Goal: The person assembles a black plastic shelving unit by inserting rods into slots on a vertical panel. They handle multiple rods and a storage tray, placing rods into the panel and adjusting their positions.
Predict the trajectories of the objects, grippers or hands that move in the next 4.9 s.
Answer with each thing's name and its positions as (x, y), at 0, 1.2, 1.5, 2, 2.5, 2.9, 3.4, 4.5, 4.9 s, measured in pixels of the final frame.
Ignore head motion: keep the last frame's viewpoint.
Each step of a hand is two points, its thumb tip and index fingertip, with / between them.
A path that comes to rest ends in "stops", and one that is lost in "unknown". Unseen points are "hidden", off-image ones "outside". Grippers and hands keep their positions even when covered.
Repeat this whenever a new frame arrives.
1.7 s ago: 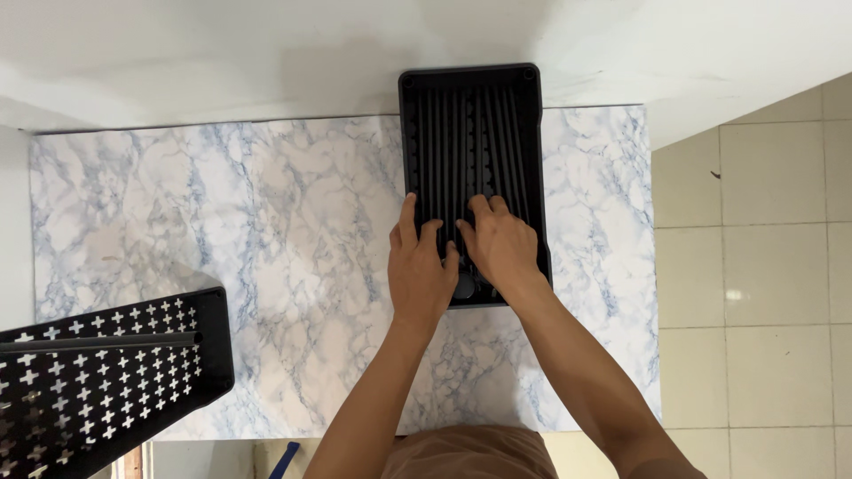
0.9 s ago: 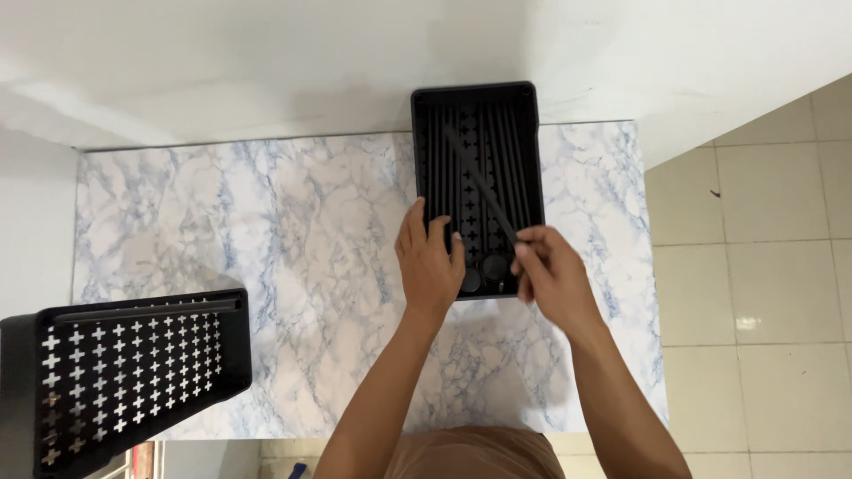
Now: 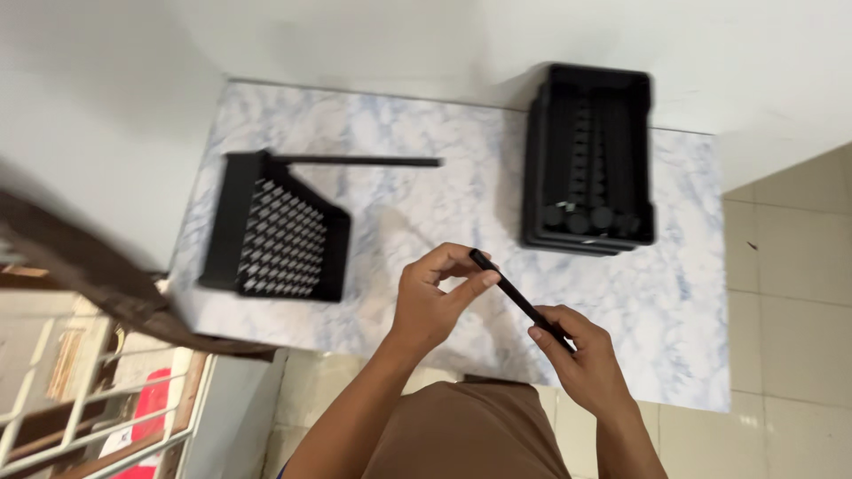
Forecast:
black perforated shelf tray: (277, 233) (277, 233) (277, 233) (276, 194) (288, 201) (289, 201) (293, 197) stops
black plastic rod: (523, 302) (358, 349) (396, 321) (376, 291) (378, 287) (374, 280) (363, 278) (380, 288) (368, 275)
left hand: (493, 278)/(484, 267) (310, 389)/(320, 394) (311, 363)/(322, 354) (228, 214)/(213, 186) (260, 204)/(248, 161) (262, 208)/(256, 164) (267, 200)/(265, 160) (301, 235)/(266, 166) (298, 230)/(264, 161)
right hand: (531, 329)/(531, 316) (337, 361)/(336, 347) (377, 336)/(374, 329) (346, 289)/(347, 272) (349, 292)/(345, 271) (345, 292)/(338, 266) (319, 283)/(322, 262) (297, 286)/(312, 283) (307, 284)/(320, 253)

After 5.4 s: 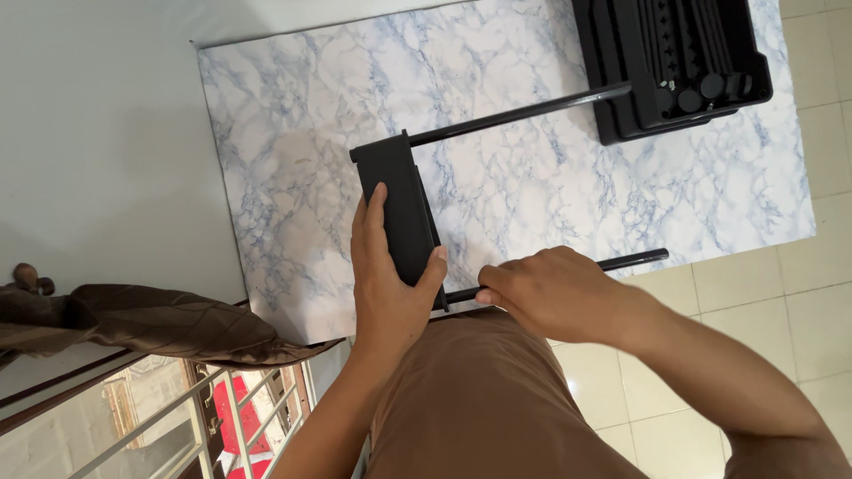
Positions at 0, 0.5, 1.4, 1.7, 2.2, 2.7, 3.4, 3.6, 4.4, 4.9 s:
right hand: (482, 300)/(506, 296) (537, 295)/(548, 271) (586, 293)/(585, 260) (597, 284)/(588, 266) (565, 283)/(562, 244) (478, 308)/(453, 281) (464, 311)/(455, 277) (475, 306)/(452, 281) (511, 296)/(510, 263) (510, 298)/(505, 267)

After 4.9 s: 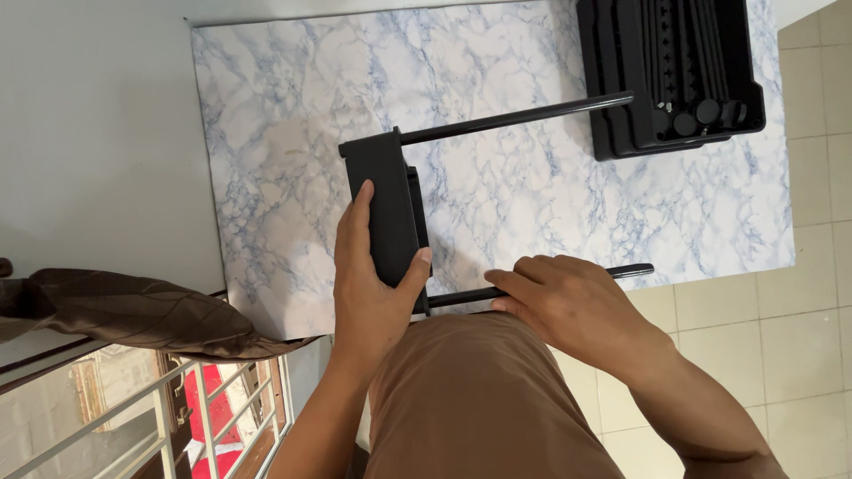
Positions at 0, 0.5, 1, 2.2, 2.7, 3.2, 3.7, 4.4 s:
black perforated shelf tray: (386, 216) (387, 218) (386, 220) (391, 217) (394, 203) (400, 210) (419, 198) (380, 182)
black plastic rod: (541, 285) (538, 290) (532, 290) (542, 278) (549, 273) (582, 246) (613, 144) outside
left hand: (425, 253)/(368, 184) (423, 254)/(367, 185) (422, 256)/(366, 187) (432, 261)/(365, 176) (435, 249)/(368, 154) (350, 243)/(349, 161) (429, 318)/(373, 243) (381, 235)/(350, 163)
right hand: (498, 309)/(496, 277) (536, 301)/(545, 284) (542, 301)/(547, 273) (466, 365)/(468, 355) (416, 305)/(429, 305) (413, 306)/(425, 301) (421, 251)/(422, 235) (426, 327)/(405, 307)

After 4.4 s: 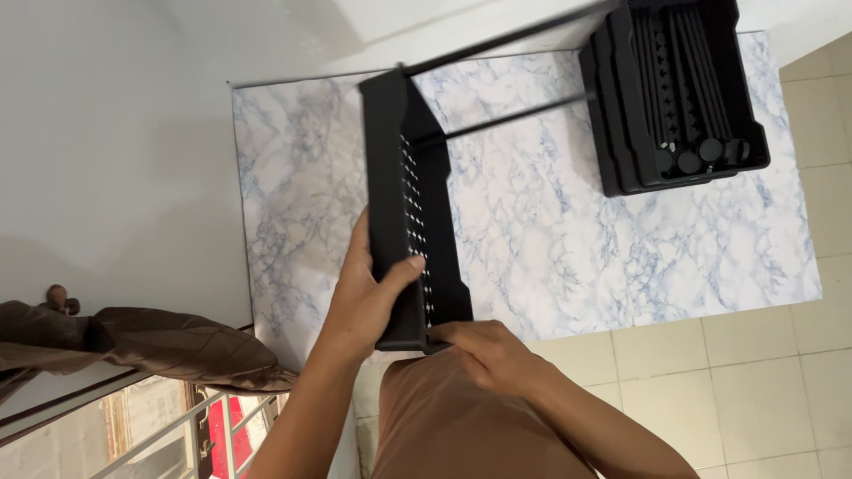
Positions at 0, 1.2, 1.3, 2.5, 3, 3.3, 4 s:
black perforated shelf tray: (410, 213) (412, 231) (412, 228) (388, 226) (382, 236) stops
black plastic rod: (509, 37) (480, 178) (481, 179) (477, 189) stops
left hand: (413, 260)/(384, 196) (404, 243)/(385, 202) (404, 237)/(386, 196) (368, 285)/(365, 238) (370, 328)/(379, 341) (467, 325)/(476, 337) (622, 275)/(614, 278)
right hand: (452, 351)/(432, 330) (430, 246)/(413, 217) (430, 243)/(413, 212) (439, 302)/(428, 265) (537, 299)/(525, 281) (642, 321)/(630, 308) (740, 326)/(730, 312)

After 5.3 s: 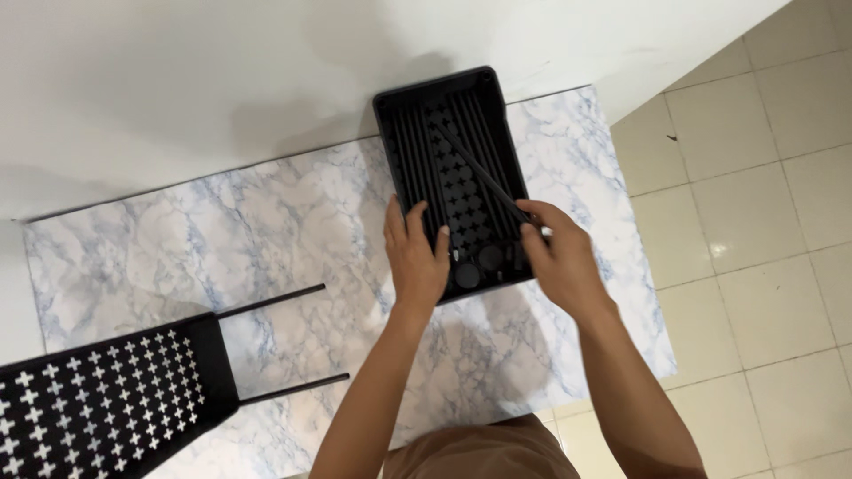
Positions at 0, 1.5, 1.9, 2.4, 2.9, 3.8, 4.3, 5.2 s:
black perforated shelf tray: (113, 399) (113, 399) (113, 399) (113, 399) (113, 399) (111, 393) outside outside
black plastic rod: (272, 301) (272, 301) (272, 301) (272, 301) (272, 301) (268, 299) (332, 335) (342, 334)
black plastic rod: (490, 182) (547, 392) (462, 443) (287, 475) (228, 397) (318, 360) (319, 396) (305, 403)
left hand: (443, 226)/(421, 201) (460, 425)/(462, 426) (422, 477)/outside outside outside (80, 404)/(12, 334) outside/(122, 435) (196, 473)/(160, 442)
right hand: (527, 225)/(524, 202) (604, 392)/(592, 374) (468, 443)/(460, 430) outside (267, 459)/(257, 434) (344, 396)/(337, 362) (335, 410)/(329, 384) (284, 421)/(276, 398)

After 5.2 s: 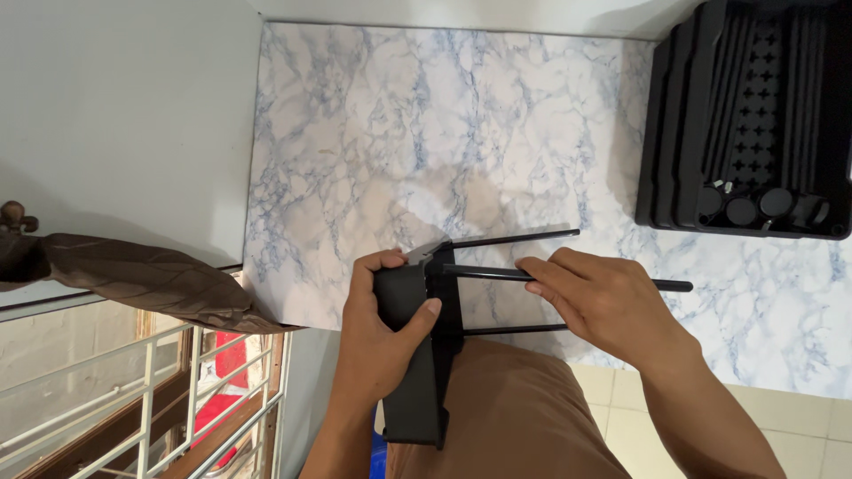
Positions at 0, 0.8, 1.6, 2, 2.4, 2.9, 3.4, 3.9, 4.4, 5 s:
black plastic rod: (562, 278) (556, 273) (556, 258) (549, 256) (543, 252) (540, 244) (543, 246) (553, 249) (557, 253) (564, 265)
left hand: (432, 303)/(401, 261) (403, 282)/(395, 263) (403, 282)/(391, 264) (401, 285)/(389, 265) (399, 283)/(389, 265) (401, 283)/(389, 265) (397, 280)/(387, 262) (412, 280)/(404, 264) (448, 295)/(410, 260) (456, 308)/(417, 268)
right hand: (529, 288)/(525, 263) (519, 285)/(521, 263) (520, 273)/(509, 249) (515, 271)/(504, 247) (503, 271)/(502, 252) (494, 263)/(493, 246) (486, 268)/(478, 246) (491, 266)/(476, 253) (483, 269)/(479, 257) (470, 288)/(454, 267)

